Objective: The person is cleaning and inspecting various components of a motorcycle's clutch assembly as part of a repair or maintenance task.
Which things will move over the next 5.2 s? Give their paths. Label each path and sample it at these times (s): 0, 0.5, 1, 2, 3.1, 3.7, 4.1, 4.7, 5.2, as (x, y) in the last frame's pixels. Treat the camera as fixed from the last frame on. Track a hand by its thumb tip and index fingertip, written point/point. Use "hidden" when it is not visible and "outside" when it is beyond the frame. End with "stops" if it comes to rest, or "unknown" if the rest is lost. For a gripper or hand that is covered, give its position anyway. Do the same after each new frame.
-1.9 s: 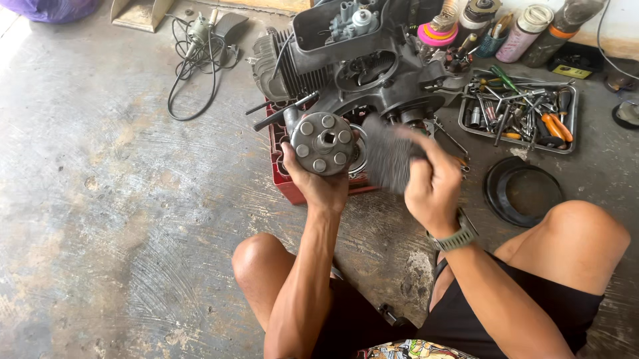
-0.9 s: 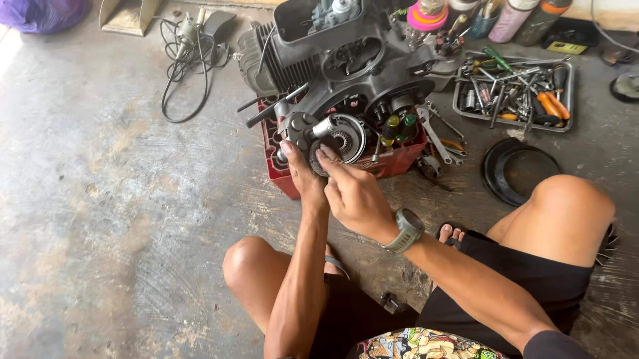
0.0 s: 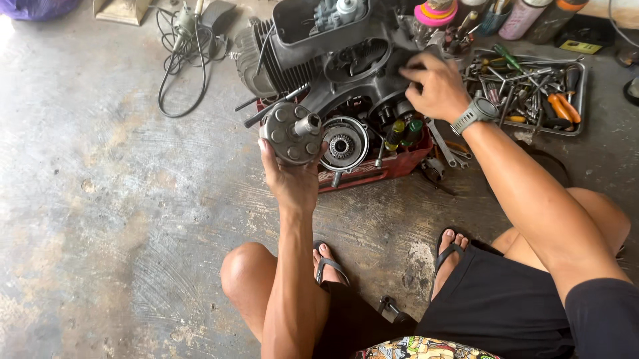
round metal clutch base plate with shaft: (293, 133) (298, 132) (325, 145) (308, 149) (296, 157) (356, 173) (355, 175) stops
dark grey rag: (423, 62) (413, 71) stops
clutch hub disc with gear: (340, 146) (340, 146) (340, 146) (340, 146) (347, 120) (371, 154) (360, 170) (347, 176) (351, 178)
left hand: (263, 142)/(288, 120) (274, 144)/(263, 128) (354, 167)/(274, 126) (329, 165)/(288, 136) (316, 170)/(275, 151) (379, 197)/(332, 136) (384, 204)/(339, 138) (379, 206)/(329, 137) (378, 204)/(326, 137)
right hand: (407, 87)/(400, 73) (384, 102)/(364, 96) (348, 167)/(338, 162) (349, 149)/(339, 146) (351, 129)/(350, 109) (389, 157)/(362, 135) (380, 171)/(351, 156) (347, 190)/(354, 144) (370, 185)/(346, 159)

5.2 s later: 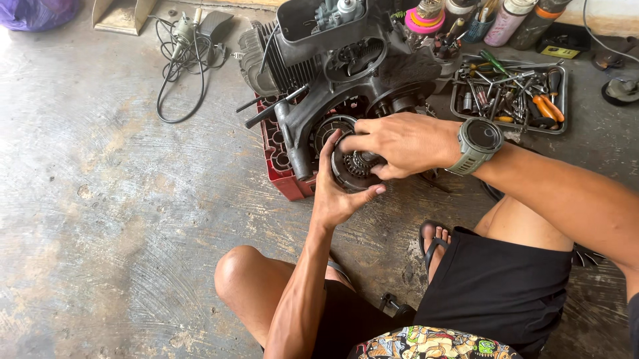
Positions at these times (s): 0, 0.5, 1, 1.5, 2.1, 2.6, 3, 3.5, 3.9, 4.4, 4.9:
round metal clutch base plate with shaft: (356, 165) (353, 163) (351, 163) (325, 153) (350, 150) (337, 150) (327, 157) (342, 167) stops
clutch hub disc with gear: (358, 161) (355, 158) (352, 158) (326, 147) (351, 148) (341, 148) (328, 155) (343, 165) stops
left hand: (383, 190)/(331, 128) (380, 187)/(328, 127) (382, 187)/(329, 127) (348, 170)/(296, 123) (315, 147)/(331, 124) (297, 136)/(336, 131) (282, 148)/(324, 130) (308, 154)/(339, 141) stops
right hand: (375, 172)/(351, 148) (368, 172)/(350, 140) (353, 165)/(364, 147) (328, 152)/(327, 129) (349, 142)/(353, 131) (342, 140)/(344, 131) (336, 166)/(325, 140) (343, 183)/(341, 153) (345, 179)/(332, 156) (345, 181)/(339, 156) (348, 179)/(337, 153)

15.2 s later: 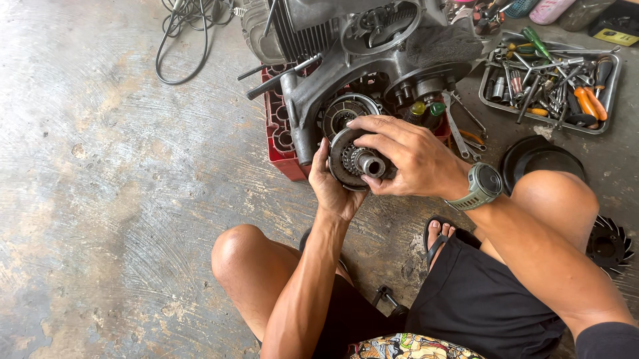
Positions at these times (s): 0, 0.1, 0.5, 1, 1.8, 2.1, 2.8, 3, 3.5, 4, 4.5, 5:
round metal clutch base plate with shaft: (357, 161) (357, 160) (360, 161) (360, 161) (356, 159) (357, 161) (354, 159) (354, 159) (352, 159) (334, 148) (283, 149) (297, 146)
clutch hub disc with gear: (359, 159) (359, 158) (362, 159) (361, 159) (358, 158) (357, 159) (354, 158) (354, 158) (354, 158) (334, 147) (282, 147) (297, 144)
left hand: (322, 141)/(354, 129) (323, 141)/(355, 130) (324, 141)/(356, 130) (324, 143)/(354, 131) (319, 141)/(352, 130) (320, 142)/(351, 130) (316, 144)/(347, 130) (316, 143)/(348, 130) (315, 142)/(345, 131) (291, 138)/(326, 122) (249, 153)/(271, 132) (257, 143)/(278, 125)
right hand: (362, 174)/(355, 146) (364, 174)/(356, 147) (365, 174)/(357, 147) (364, 173)/(356, 147) (356, 178)/(359, 150) (357, 179)/(353, 150) (355, 178)/(351, 149) (355, 174)/(354, 149) (356, 176)/(352, 148) (366, 150)/(360, 117) (382, 115)/(374, 100) (353, 147)/(336, 105)

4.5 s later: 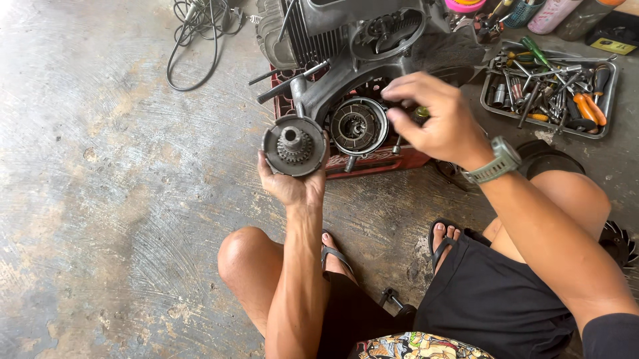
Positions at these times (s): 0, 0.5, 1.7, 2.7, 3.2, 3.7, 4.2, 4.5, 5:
round metal clutch base plate with shaft: (295, 148) (308, 145) (314, 143) (355, 153) (357, 156) (359, 155) (359, 156) (360, 158) (365, 163)
clutch hub disc with gear: (294, 146) (308, 143) (314, 140) (361, 150) (364, 154) (364, 153) (364, 154) (365, 155) (368, 161)
segmented clutch friction ring: (355, 127) (355, 128) (364, 114) (360, 146) (361, 151) (361, 151) (361, 153) (361, 155) (366, 160)
left hand: (262, 151)/(283, 132) (271, 142)/(290, 124) (283, 129)/(301, 120) (304, 134)/(348, 119) (307, 138)/(352, 125) (306, 138)/(353, 123) (306, 135)/(355, 123) (307, 136)/(357, 123) (313, 135)/(366, 125)
right hand: (391, 112)/(384, 99) (360, 148)/(344, 108) (374, 139)/(360, 92) (370, 181)/(356, 117) (366, 182)/(358, 120) (369, 184)/(358, 124) (373, 190)/(358, 130) (374, 190)/(357, 130) (387, 205)/(350, 135)

